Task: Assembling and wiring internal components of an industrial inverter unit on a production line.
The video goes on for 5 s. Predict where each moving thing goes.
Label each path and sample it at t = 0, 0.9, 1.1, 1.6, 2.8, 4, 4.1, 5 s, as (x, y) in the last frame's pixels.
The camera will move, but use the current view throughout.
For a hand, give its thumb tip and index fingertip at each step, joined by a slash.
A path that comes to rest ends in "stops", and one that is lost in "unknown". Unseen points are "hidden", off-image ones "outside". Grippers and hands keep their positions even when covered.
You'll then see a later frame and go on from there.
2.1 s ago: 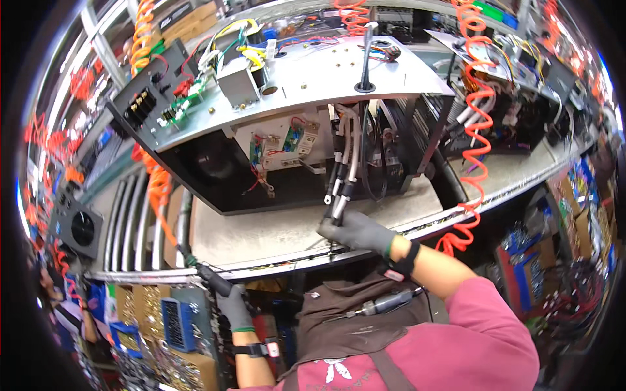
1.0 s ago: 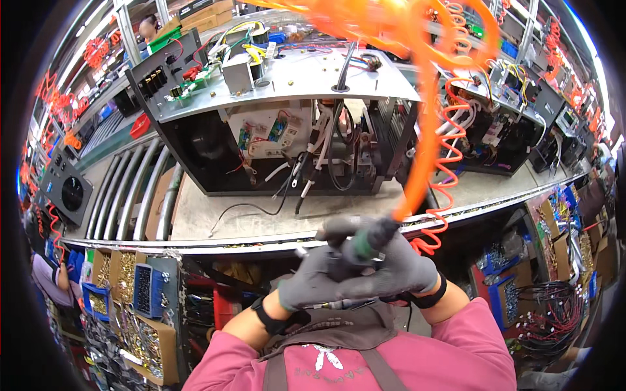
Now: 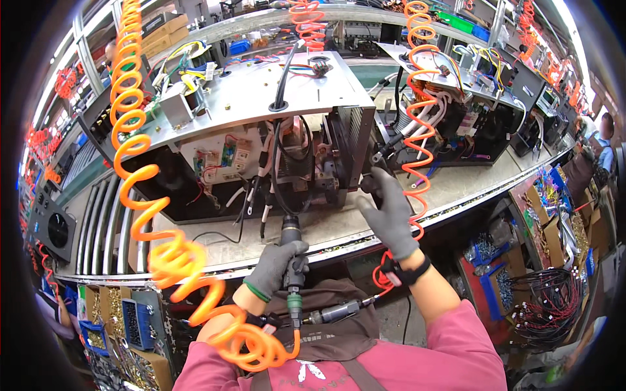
black and green pneumatic ratchet wrench: (292, 264) (302, 253) (304, 245) (310, 246) (298, 246) (225, 306) (223, 308) (184, 323)
orange coiled air hose: (142, 195) (185, 211) (186, 192) (189, 214) (172, 186) (88, 235) (78, 239) (106, 219)
left hand: (305, 246)/(303, 252) (317, 222)/(310, 232) (323, 220)/(315, 227) (325, 226)/(319, 234) (317, 221)/(312, 227) (253, 292)/(257, 289) (248, 304)/(255, 297) (195, 316)/(199, 308)
right hand: (361, 200)/(374, 172) (334, 183)/(355, 158) (335, 183)/(355, 158) (333, 185)/(356, 153) (334, 185)/(357, 158) (339, 178)/(346, 163) (337, 179)/(344, 164) (246, 208)/(248, 188)

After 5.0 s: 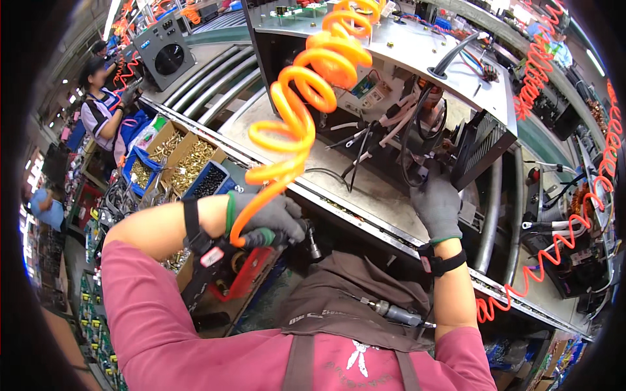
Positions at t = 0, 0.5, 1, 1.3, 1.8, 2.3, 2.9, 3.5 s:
black and green pneumatic ratchet wrench: (279, 236) (287, 195) (275, 193) (273, 203) stops
orange coiled air hose: (318, 78) (299, 64) (313, 44) (304, 48) stops
silver hand wrench: hidden hidden hidden hidden (146, 237) (151, 200) (122, 187) (382, 241)
left hand: (296, 238)/(299, 229) (296, 211)/(305, 203) (301, 199)/(315, 188) (200, 147)/(200, 146) (175, 225)/(172, 225) (152, 208)/(150, 207) (108, 200)/(111, 194) (406, 217)/(408, 209)
right hand: (417, 178)/(429, 162) (413, 186)/(426, 161) (418, 182)/(432, 158) (418, 180)/(438, 154) (415, 179)/(435, 156) (415, 181)/(433, 156) (412, 182)/(427, 158) (463, 203)/(469, 189)

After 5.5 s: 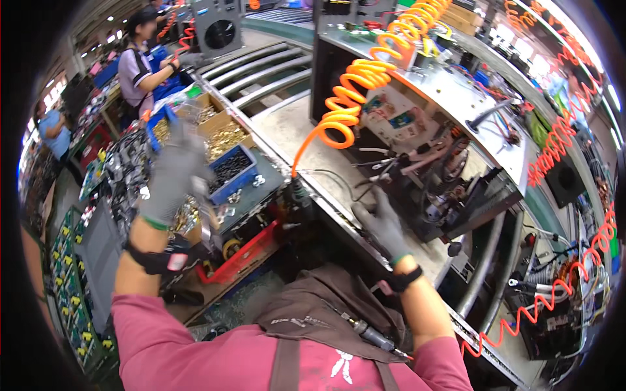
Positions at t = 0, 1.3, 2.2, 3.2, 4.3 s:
orange coiled air hose: (370, 73) (370, 73) (417, 100) (376, 91) (392, 81)
open inverter unit with louvered panel: (421, 127) (421, 127) (411, 105) (308, 51) (308, 51)
beige pallet board: (352, 181) (352, 181) (356, 166) (396, 109) (396, 109)
red coiled air hose: (562, 288) (562, 288) (562, 288) (562, 288) (552, 296)
left hand: (203, 141)/(202, 129) (345, 124)/(340, 122) (349, 111)/(367, 90) (394, 103)/(395, 73) (509, 284)/(509, 273)
right hand: (359, 206)/(371, 190) (372, 188)/(370, 188) (481, 195)/(518, 192) (369, 125)/(373, 111) (508, 308)/(524, 304)

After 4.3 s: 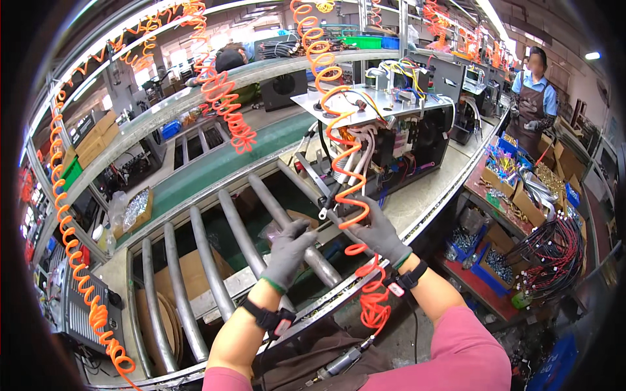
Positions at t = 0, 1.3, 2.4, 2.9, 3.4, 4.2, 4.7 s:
open inverter chassis with silver top: (386, 137) (365, 146) (267, 195) (234, 209) (214, 221) (227, 214) (216, 232)
beige pallet board: (406, 195) (386, 219) (316, 278) (286, 290) (274, 293) (287, 287) (285, 295)
red coiled air hose: (347, 176) (463, 210) (473, 180) (336, 226) (314, 250) stops
long white cable with ring lug: (362, 161) (338, 187) (206, 257) (174, 285) (177, 291) (165, 310) (168, 318)
white sleeved cable with black end: (352, 161) (326, 182) (196, 256) (165, 280) (166, 287) (158, 316) (157, 326)
white sleeved cable with black end: (342, 161) (321, 179) (189, 254) (159, 275) (162, 280) (158, 306) (162, 314)
left hand: (314, 230)/(309, 218) (318, 226)/(312, 206) (199, 295)/(191, 280) (172, 294)/(162, 285) (171, 305)/(156, 295) (170, 323)/(159, 314) (182, 330)/(170, 322)
right hand: (347, 225)/(355, 200) (509, 233)/(504, 220) (523, 237)/(520, 218) (397, 215)/(392, 197) (324, 183)/(348, 152) (331, 167)/(341, 151) (276, 275)/(270, 269)

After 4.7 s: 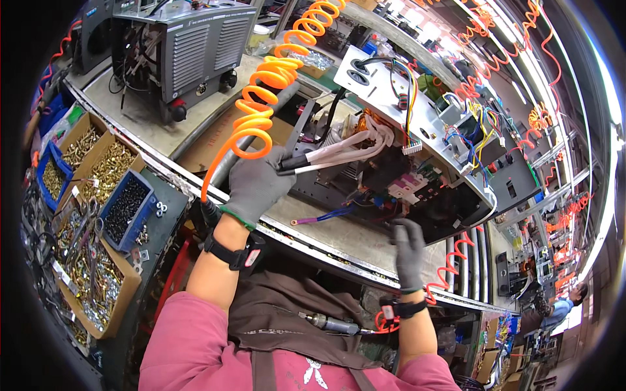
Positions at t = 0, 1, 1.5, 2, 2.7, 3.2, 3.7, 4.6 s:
long white cable with ring lug: (328, 162) (342, 186) (401, 193) (367, 192) stops
white sleeved cable with black end: (323, 156) (326, 172) (331, 182) (339, 193) (332, 182) (340, 160) (338, 163) (353, 158)
white sleeved cable with black end: (320, 152) (321, 161) (322, 169) (324, 185) stops
left hand: (293, 175)/(289, 157) (289, 191)/(288, 183) (306, 218)/(306, 207) (309, 198)/(314, 221) (344, 196)/(339, 190) (331, 174)/(333, 163) (345, 181)/(364, 149) (361, 180)/(381, 152)
right hand: (397, 229)/(396, 222) (331, 196)/(326, 187) (394, 144)/(379, 147) (330, 236)/(319, 240) (302, 231)/(303, 228) (319, 181)/(320, 171) (326, 182)/(330, 174) (342, 187)/(346, 181)

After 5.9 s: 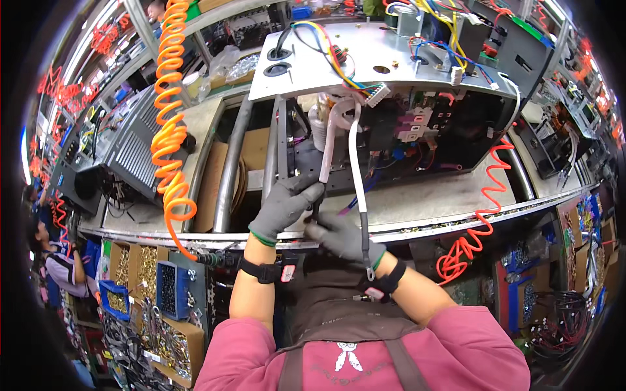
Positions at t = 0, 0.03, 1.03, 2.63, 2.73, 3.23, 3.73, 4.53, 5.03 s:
white sleeved cable with black end: (326, 166) (327, 168) (328, 112) hidden hidden hidden hidden hidden hidden
left hand: (318, 192)/(319, 180) (321, 195)/(320, 181) (333, 126)/(327, 114) (384, 131)/(375, 118) (393, 123)/(385, 113) (393, 117)/(382, 107) (238, 275)/(228, 260) (124, 274)/(120, 262) (119, 268)/(116, 270)
right hand: (317, 216)/(318, 221) (313, 222)/(314, 227) (335, 145)/(344, 135) (369, 158)/(376, 139) (377, 161)/(384, 140) (378, 166)/(389, 147) (361, 171)/(359, 160) (402, 202)/(404, 183) (402, 182)/(397, 167)

